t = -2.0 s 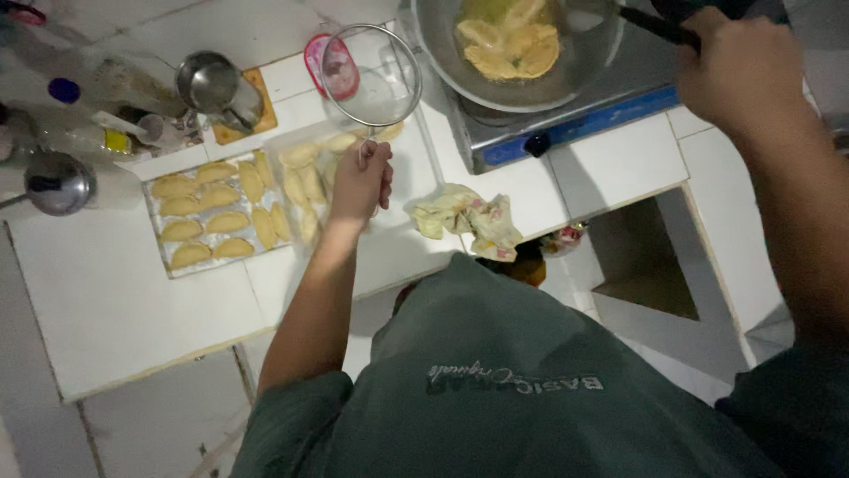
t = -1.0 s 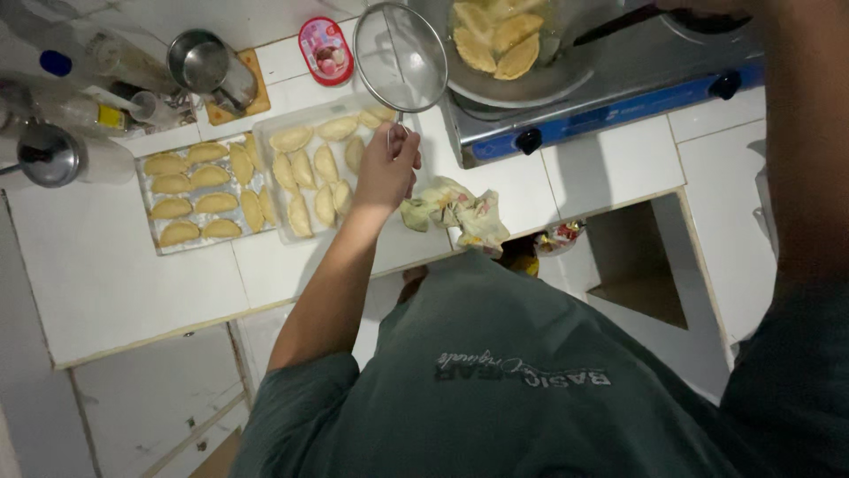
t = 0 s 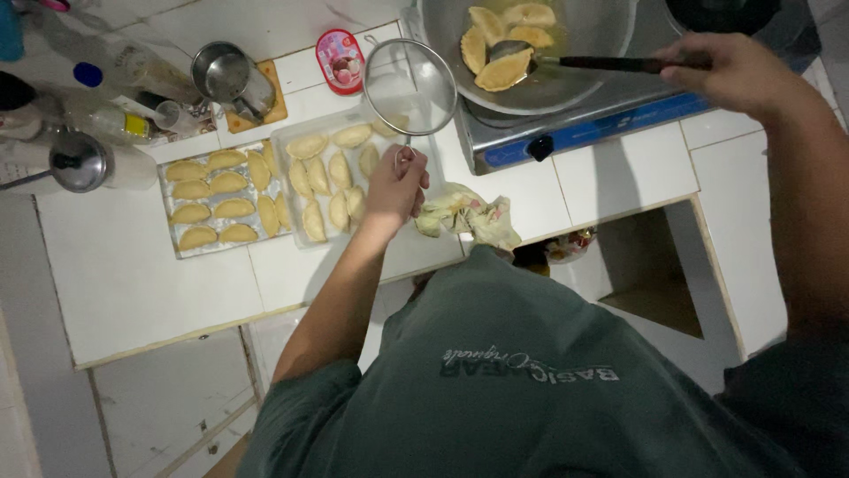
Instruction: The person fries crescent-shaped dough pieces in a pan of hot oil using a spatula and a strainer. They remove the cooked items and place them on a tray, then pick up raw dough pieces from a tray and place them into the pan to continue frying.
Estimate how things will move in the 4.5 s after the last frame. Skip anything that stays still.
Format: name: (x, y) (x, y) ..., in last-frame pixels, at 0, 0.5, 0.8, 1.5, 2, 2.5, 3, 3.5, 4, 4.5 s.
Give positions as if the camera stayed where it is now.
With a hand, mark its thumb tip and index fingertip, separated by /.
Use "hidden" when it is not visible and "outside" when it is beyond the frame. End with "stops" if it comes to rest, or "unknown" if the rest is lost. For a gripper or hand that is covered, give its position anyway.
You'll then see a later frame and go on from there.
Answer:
round metal mesh strainer: (410, 88) (422, 95) (431, 72) (446, 41) (484, 38) (456, 26) (450, 29) (447, 29) stops
metal spatula with black handle: (577, 62) (572, 79) (590, 66) (612, 31) (580, 12) (678, 12) (605, 15) (602, 39) (585, 67) (592, 65)
crescent-shaped fried dough piece: (504, 70) (498, 72) (515, 63) (533, 29) (496, 44) (468, 36) (460, 39) (456, 42) (451, 42) (448, 45)
crescent-shaped fried dough piece: hidden hidden hidden hidden hidden (528, 36) (528, 36) (529, 43) (518, 66) (525, 77)
left hand: (424, 156)/(420, 163) (433, 162)/(432, 168) (443, 138)/(441, 147) (461, 107)/(450, 115) (490, 102)/(484, 113) (460, 93)/(455, 109) (450, 100)/(448, 115) stops
right hand: (667, 75)/(662, 59) (660, 87)/(646, 86) (687, 74)/(669, 81) (732, 32)/(733, 41) (672, 47)/(668, 22) (720, 45)/(727, 26) (676, 67)/(674, 47) (666, 82)/(673, 66) (677, 66)/(668, 70) (682, 82)/(674, 69)

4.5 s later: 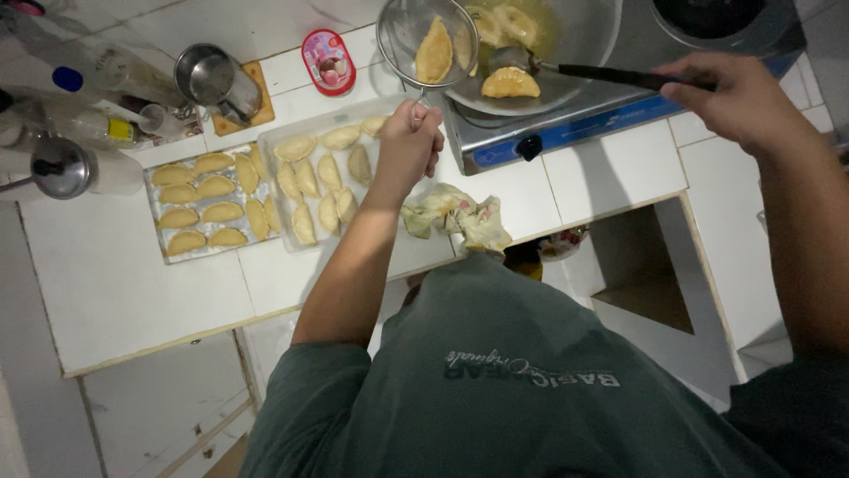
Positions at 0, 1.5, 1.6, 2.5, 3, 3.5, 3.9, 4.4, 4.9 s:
round metal mesh strainer: (427, 40) (479, 69) (482, 69) (428, 43) (430, 42) (426, 31) stops
metal spatula with black handle: (578, 72) (573, 23) (567, 27) (550, 64) (542, 60) (548, 73) (559, 69) (559, 73) (552, 83)
crescent-shaped fried dough piece: (434, 52) (487, 86) (492, 86) (442, 52) (443, 48) (440, 40) (439, 39) (448, 39) (441, 43)
crescent-shaped fried dough piece: (511, 85) (478, 40) (472, 62) (414, 45) (413, 42) (411, 34) (410, 34) (419, 32) (412, 36)
crescent-shaped fried dough piece: hidden hidden hidden (468, 71) (476, 66) (472, 84) (479, 83) (487, 74) (485, 82)
left hand: (438, 110)/(433, 122) (462, 128)/(452, 141) (458, 130)/(449, 143) (422, 113)/(418, 123) (423, 112)/(419, 120) (420, 102)/(415, 114) (419, 100)/(415, 112) (428, 97)/(424, 109) (425, 98)/(421, 112)
right hand: (667, 89)/(659, 76) (719, 15)/(718, 26) (706, 24)/(717, 34) (602, 91)/(607, 77) (597, 94)/(594, 74) (621, 110)/(613, 93) (630, 108)/(624, 90) (618, 101)/(616, 87) (642, 81)/(636, 90)

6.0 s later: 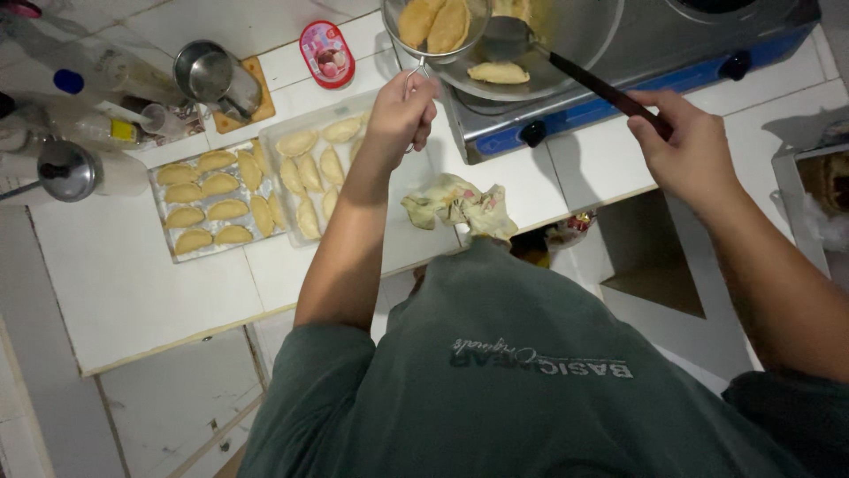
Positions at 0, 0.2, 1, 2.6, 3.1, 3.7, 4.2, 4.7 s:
metal spatula with black handle: (568, 68) (585, 57) (618, 4) hidden hidden outside outside (568, 14)
right hand: (632, 121)/(634, 95) (643, 117)/(648, 91) (672, 57)/(677, 41) unknown

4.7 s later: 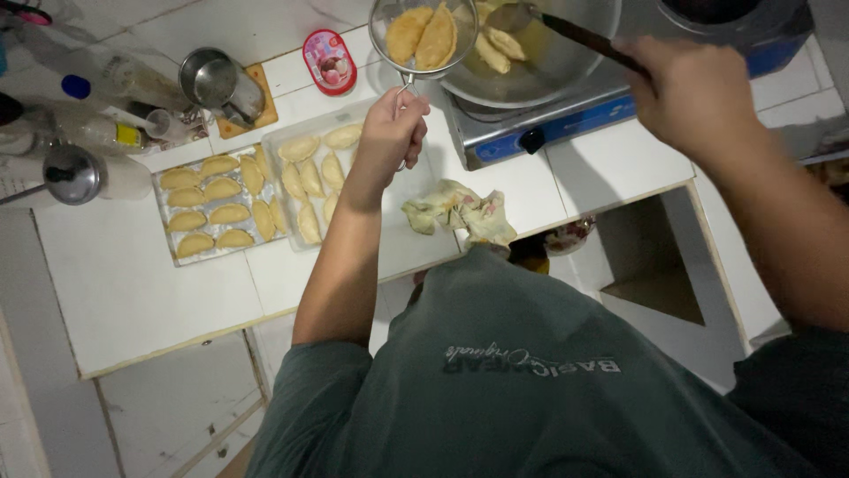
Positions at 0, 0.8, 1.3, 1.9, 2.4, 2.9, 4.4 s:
metal spatula with black handle: (564, 28) (577, 36) (603, 7) (605, 13) (592, 25) hidden (554, 29)
crescent-shaped fried dough piece: (507, 44) (512, 44) (532, 13) (518, 50) stops
crescent-shaped fried dough piece: (489, 17) (489, 17) (489, 17) (489, 17) (489, 17) (489, 17) (468, 44)
right hand: (630, 76)/(630, 53) (656, 12)/(663, 21) (694, 5)/(696, 13) (693, 26)/(693, 17) (672, 51)/(675, 24) (634, 2)/(640, 3) (624, 47)/(626, 27)

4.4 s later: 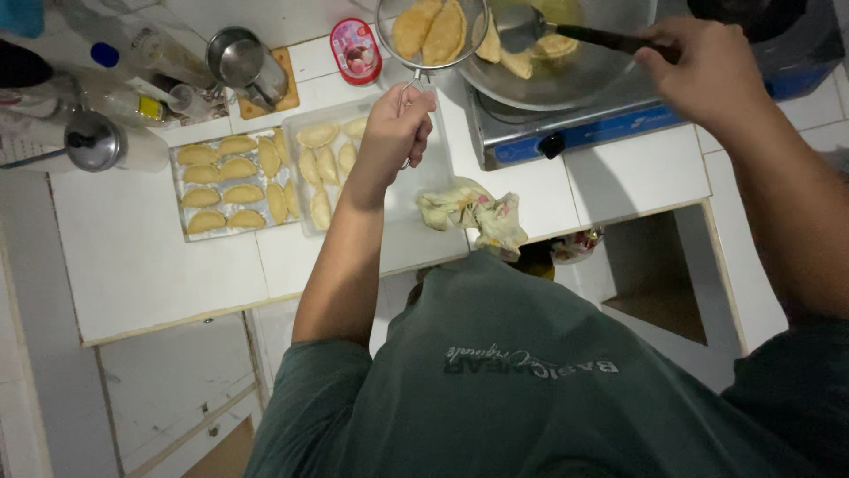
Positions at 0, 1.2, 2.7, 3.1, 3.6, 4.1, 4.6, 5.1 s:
round metal mesh strainer: (432, 25) (432, 25) (440, 30) (440, 24) (442, 8) (437, 3) (433, 1) (430, 7)
metal spatula with black handle: (576, 32) (578, 2) (601, 24) (589, 40) (578, 60) (603, 61) (613, 25) (598, 19)
crescent-shaped fried dough piece: (446, 32) (446, 33) (455, 31) (453, 26) (456, 13) (449, 12) stops
crescent-shaped fried dough piece: (415, 27) (416, 27) (422, 31) (421, 22) (424, 6) (421, 4) (418, 4) (414, 11)
crescent-shaped fried dough piece: (516, 62) (479, 63) stops
crescent-shaped fried dough piece: (488, 40) (503, 29) stops
left hand: (431, 93)/(426, 108) (432, 93)/(429, 107) (447, 80)/(442, 99) (439, 80)/(438, 87) (437, 65)/(428, 83) stops
right hand: (644, 55)/(648, 35) (611, 28)/outside (646, 78)/(654, 57) (645, 98)/(640, 92) (638, 131)/(624, 131) (642, 131)/(636, 136) (661, 78)/(677, 65) (671, 46)/(679, 39)

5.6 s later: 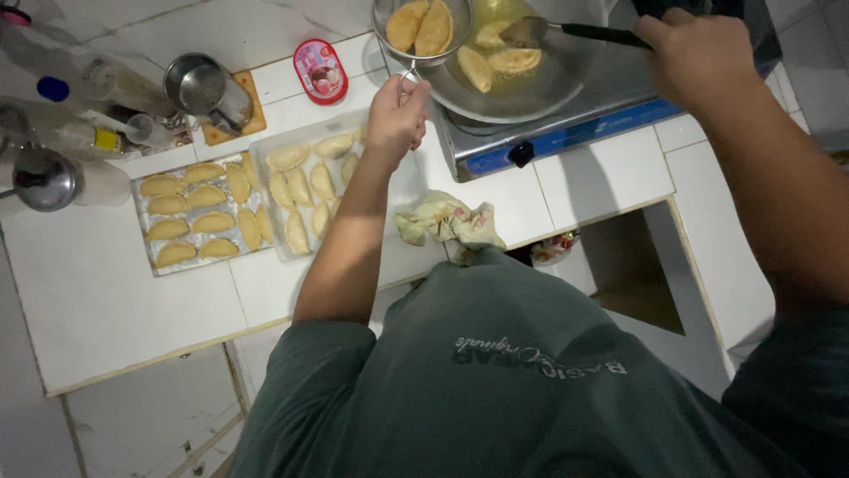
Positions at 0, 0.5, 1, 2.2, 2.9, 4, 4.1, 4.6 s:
round metal mesh strainer: (422, 21) (420, 21) (420, 23) (423, 21) (421, 20) (429, 21) (430, 21) (442, 25)
metal spatula with black handle: (581, 31) (592, 21) (568, 64) (531, 55) (545, 76) (563, 73) (577, 53) (641, 4)
crescent-shaped fried dough piece: (434, 29) (433, 29) (434, 29) (435, 28) (434, 26) (440, 29) (440, 29) (453, 34)
crescent-shaped fried dough piece: (406, 24) (404, 24) (404, 26) (406, 24) (405, 22) (412, 22) (412, 21) (425, 26)
crescent-shaped fried dough piece: (474, 69) (474, 69) (474, 69) (465, 67) (479, 83) (490, 63) (503, 41) hidden
left hand: (426, 83)/(418, 94) (425, 83)/(416, 95) (426, 84)/(418, 96) (425, 81)/(416, 95) (425, 81)/(416, 94) (433, 82)/(422, 95) (434, 83)/(423, 95) (447, 86)/(437, 99)
right hand: (660, 48)/(657, 39) (660, 35)/(669, 17) (635, 74)/(634, 66) (584, 88)/(586, 68) (615, 97)/(612, 89) (647, 81)/(641, 88) (666, 63)/(664, 74) (681, 8)/(699, 34)

